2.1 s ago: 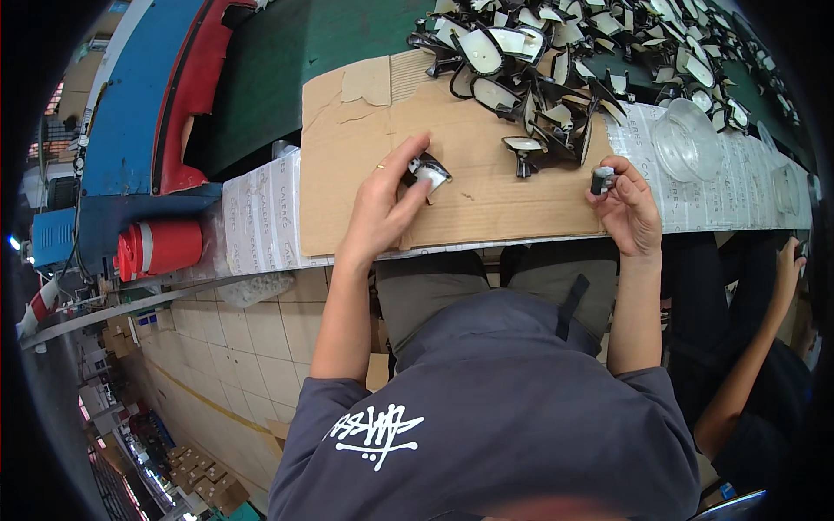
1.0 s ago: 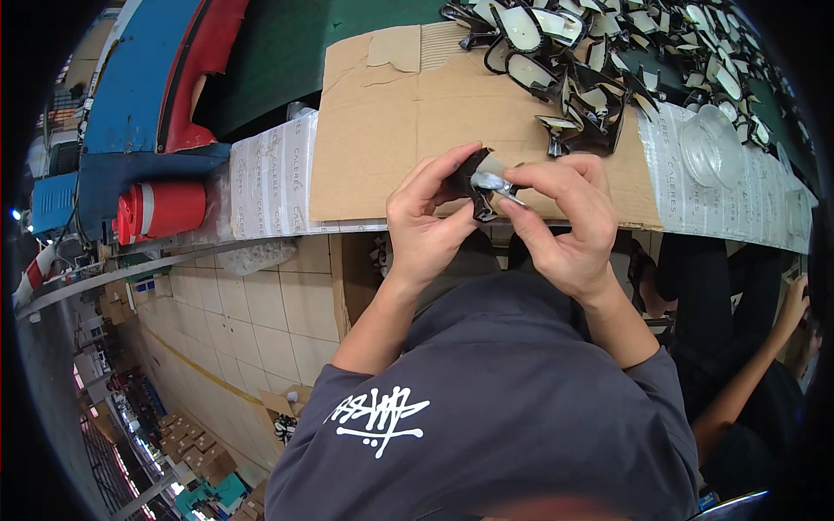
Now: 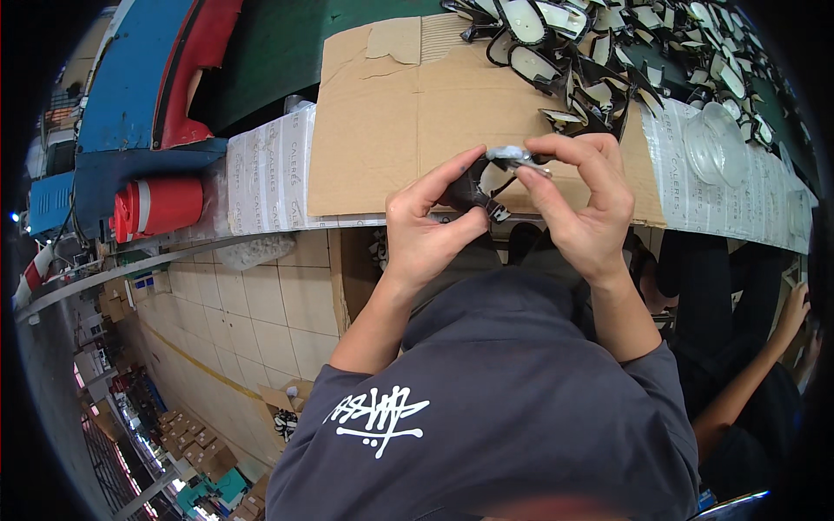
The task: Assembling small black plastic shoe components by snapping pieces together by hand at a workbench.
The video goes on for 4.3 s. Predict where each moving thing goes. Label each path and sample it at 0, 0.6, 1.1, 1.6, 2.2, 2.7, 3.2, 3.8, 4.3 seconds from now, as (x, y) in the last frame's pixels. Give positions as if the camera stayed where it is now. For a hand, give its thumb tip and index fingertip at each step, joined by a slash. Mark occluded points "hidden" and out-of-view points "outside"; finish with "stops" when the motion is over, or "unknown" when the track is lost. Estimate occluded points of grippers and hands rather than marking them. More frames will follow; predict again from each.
small metal trimming tool with white wrapping: (513, 156) (513, 173) (554, 153) (596, 149) (610, 157) (547, 161) (523, 170) (525, 162) (562, 144)
black and white plastic shoe heel: (480, 186) (473, 174) (471, 174) (329, 270) hidden hidden hidden hidden hidden
black and white plastic shoe heel: (560, 120) (560, 120) (560, 120) (560, 120) (561, 129) (496, 146) (499, 156) (502, 165) (499, 166)
left hand: (477, 212)/(476, 151) (480, 208)/(463, 144) (472, 203)/(459, 151) (326, 300)/(331, 247) (536, 131)/(536, 109) (464, 145)/(470, 132) (471, 158)/(479, 136) (478, 169)/(482, 147) (469, 169)/(475, 148)
right hand: (529, 176)/(535, 151) (528, 188)/(534, 167) (566, 165)/(576, 141) (605, 159)/(610, 138) (627, 163)/(623, 139) (556, 179)/(567, 148) (536, 192)/(541, 160) (537, 182)/(546, 155) (571, 161)/(585, 138)

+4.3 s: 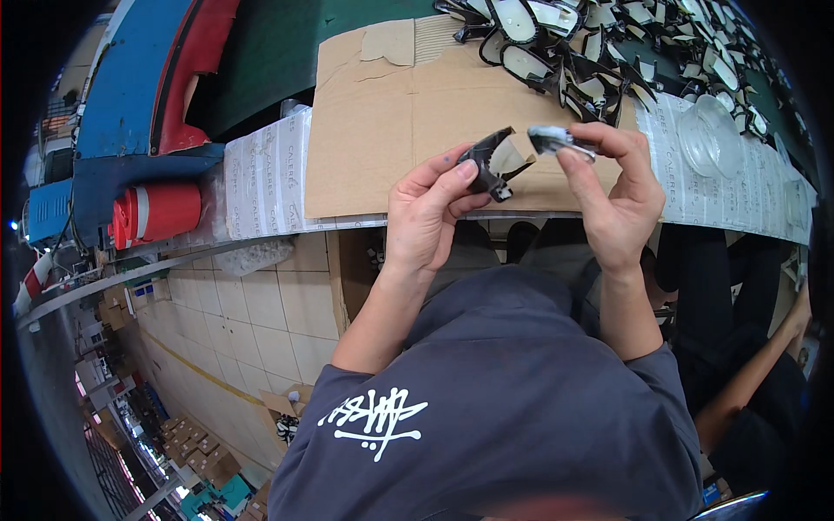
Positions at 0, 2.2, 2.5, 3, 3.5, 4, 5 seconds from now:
small metal trimming tool with white wrapping: (555, 139) (594, 155) (595, 151) (596, 154) (603, 150) (588, 175) (536, 210)
black and white plastic shoe heel: hidden (578, 137) (578, 137) (578, 137) (520, 181) (510, 166) (492, 165)
bunch of black and white plastic shoe heels: hidden (518, 8) (504, 34) (472, 68) (462, 84) stops
left hand: (463, 168)/(469, 147) (572, 13)/outside (533, 23)/outside (504, 81)/(456, 19) (515, 216)/(524, 163) (491, 164)/(499, 142) (467, 172)/(472, 140)
right hand: (564, 156)/(577, 132) (605, 161)/(605, 143) (604, 156)/(606, 137) (607, 157)/(607, 138) (617, 153)/(614, 132) (603, 186)/(610, 152) (550, 224)/(557, 190)

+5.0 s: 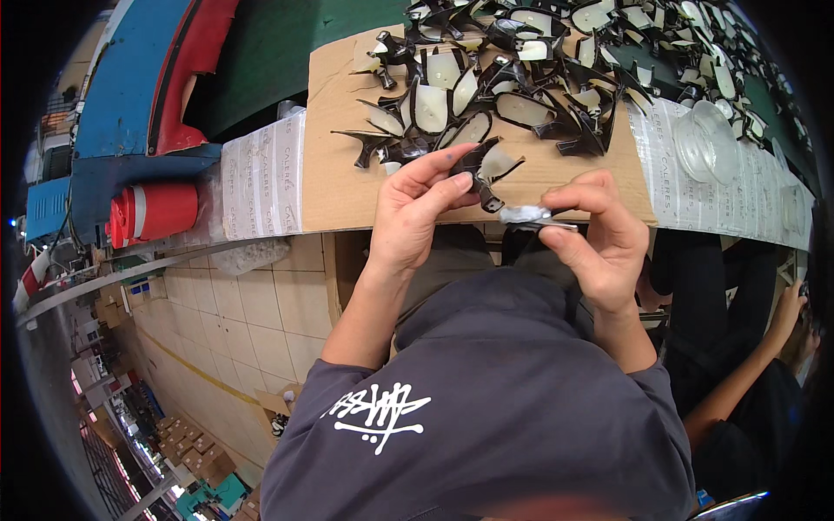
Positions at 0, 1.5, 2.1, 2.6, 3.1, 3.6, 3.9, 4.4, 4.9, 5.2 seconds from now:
small metal trimming tool with white wrapping: (529, 216) (562, 160) (583, 149) (570, 168) (523, 190) (494, 190) (508, 217) (518, 162) (508, 188) (530, 169)
black and white plastic shoe heel: (487, 169) (493, 186) (338, 267) hidden hidden hidden hidden hidden hidden hidden
black and white plastic shoe heel: (366, 142) (366, 142) (366, 142) (358, 147) (402, 172) (465, 180) (459, 170) (474, 188) (476, 176) (473, 176)
left hand: (462, 177)/(467, 145) (464, 187)/(476, 160) (335, 268)/(331, 236) (362, 154)/(364, 128) (376, 183)/(376, 154) (441, 200)/(436, 161) (427, 186)/(423, 154) (449, 205)/(446, 175) (447, 192)/(449, 173) (441, 192)/(442, 175)
right hand: (544, 230)/(551, 196) (572, 171)/(582, 152) (589, 159)/(598, 139) (575, 176)/(585, 158) (538, 208)/(543, 167) (509, 209)/(519, 183) (524, 238)/(534, 200) (533, 179)/(542, 155) (523, 203)/(531, 179) (541, 185)/(549, 166)

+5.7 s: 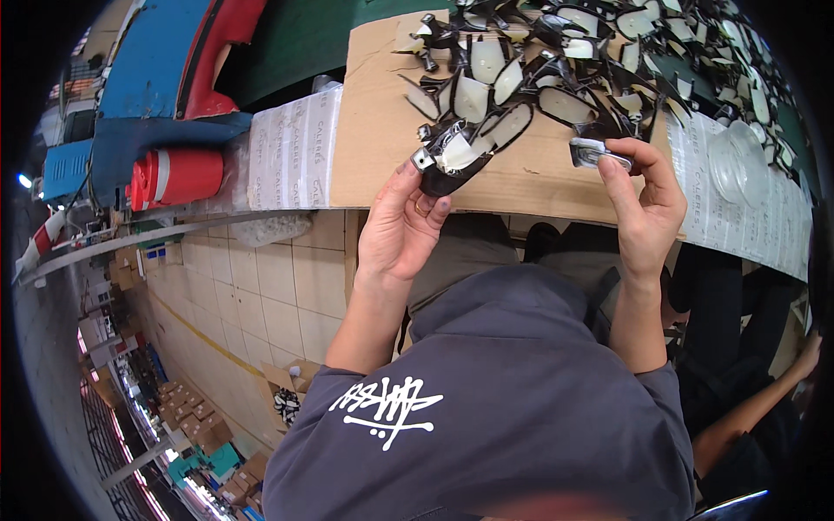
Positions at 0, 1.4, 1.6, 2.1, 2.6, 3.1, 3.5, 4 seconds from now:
small metal trimming tool with white wrapping: (593, 154) (544, 173) (533, 182) (510, 200) (516, 202) (546, 165) (516, 196) (589, 152)
black and white plastic shoe heel: (438, 132) (448, 169) (485, 183) (491, 186) (491, 194) (493, 202) (489, 188) (383, 241)
left hand: (401, 170)/(415, 159) (466, 186)/(456, 136) (496, 211)/(477, 138) (483, 210)/(498, 144) (496, 225)/(494, 168) (485, 232)/(492, 180) (490, 220)/(493, 158) (373, 271)/(385, 213)
right hand: (602, 164)/(610, 147) (559, 190)/(566, 160) (550, 201)/(558, 172) (530, 216)/(533, 191) (537, 218)/(538, 193) (562, 180)/(570, 157) (531, 212)/(538, 193) (598, 166)/(606, 146)

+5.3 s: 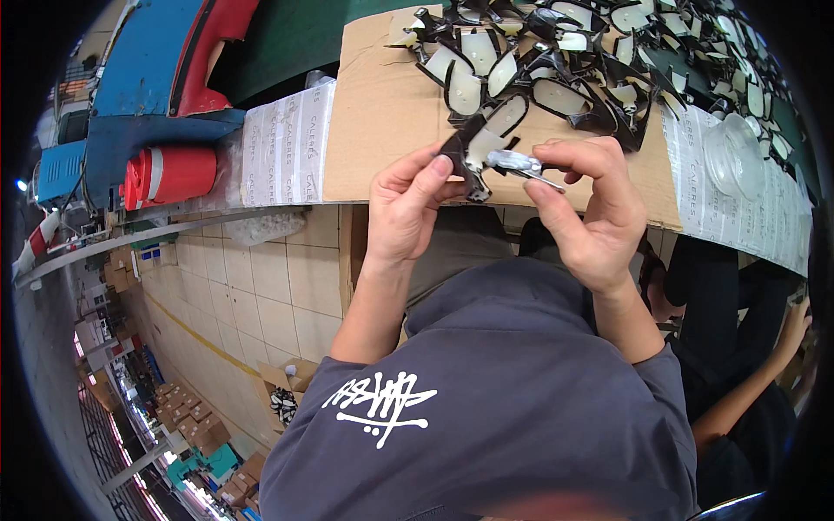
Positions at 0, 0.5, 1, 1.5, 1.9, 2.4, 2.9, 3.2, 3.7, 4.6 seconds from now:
small metal trimming tool with white wrapping: (519, 164) (507, 181) (514, 173) (560, 146) (520, 181) (582, 140) (578, 144) (586, 153) (570, 152) (521, 171)
black and white plastic shoe heel: (472, 156) (484, 159) (491, 170) (498, 184) (489, 171) (398, 204) hidden hidden hidden hidden
black and white plastic shoe heel: (475, 138) (475, 138) (475, 138) (475, 138) (475, 138) (475, 138) (475, 138) (464, 137) (383, 139) (474, 170)
left hand: (435, 165)/(446, 143) (449, 169)/(454, 143) (465, 182)/(472, 159) (467, 191)/(473, 170) (458, 181)/(468, 162) (366, 197)/(378, 181) (451, 156)/(441, 126) (449, 136)/(463, 108) (376, 153)/(362, 121) (486, 196)/(469, 136)
right hand: (536, 184)/(543, 153) (527, 204)/(533, 177) (533, 192)/(539, 167) (572, 164)/(583, 142) (535, 197)/(545, 175) (590, 151)/(599, 135) (589, 155)/(597, 138) (594, 165)/(603, 147) (580, 164)/(587, 146) (535, 187)/(544, 163)

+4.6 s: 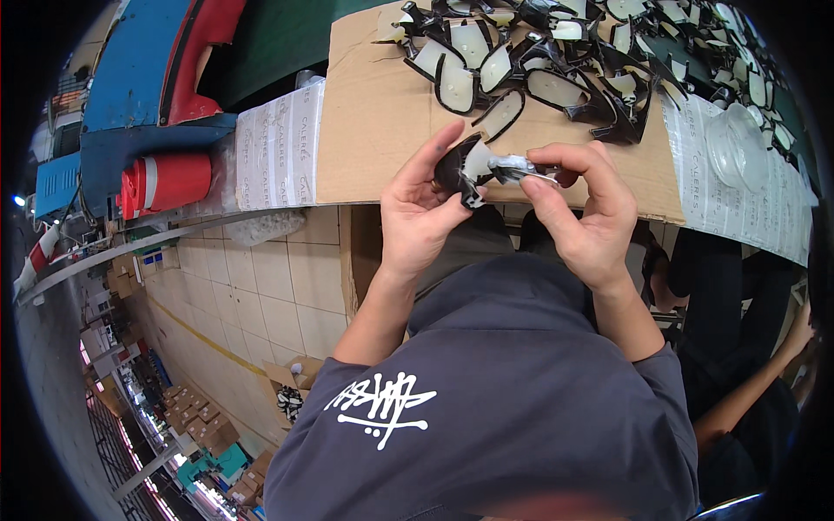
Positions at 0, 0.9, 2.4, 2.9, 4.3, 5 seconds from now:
small metal trimming tool with white wrapping: (515, 168) (510, 184) (555, 142) (555, 136) (499, 174) (496, 194)
black and white plastic shoe heel: (465, 169) (475, 180) (446, 188) hidden hidden hidden
black and white plastic shoe heel: (455, 86) (455, 86) (455, 86) (455, 86) (462, 175) (463, 165)
left hand: (480, 194)/(460, 133) (476, 206)/(475, 140) (440, 221)/(444, 161) (436, 152)/(419, 117) (440, 162)/(455, 132) (441, 171)/(455, 126)
right hand: (530, 184)/(538, 159) (528, 203)/(536, 176) (565, 159)/(574, 140) (569, 142)/(571, 126) (518, 192)/(522, 167) (518, 211)/(523, 183)

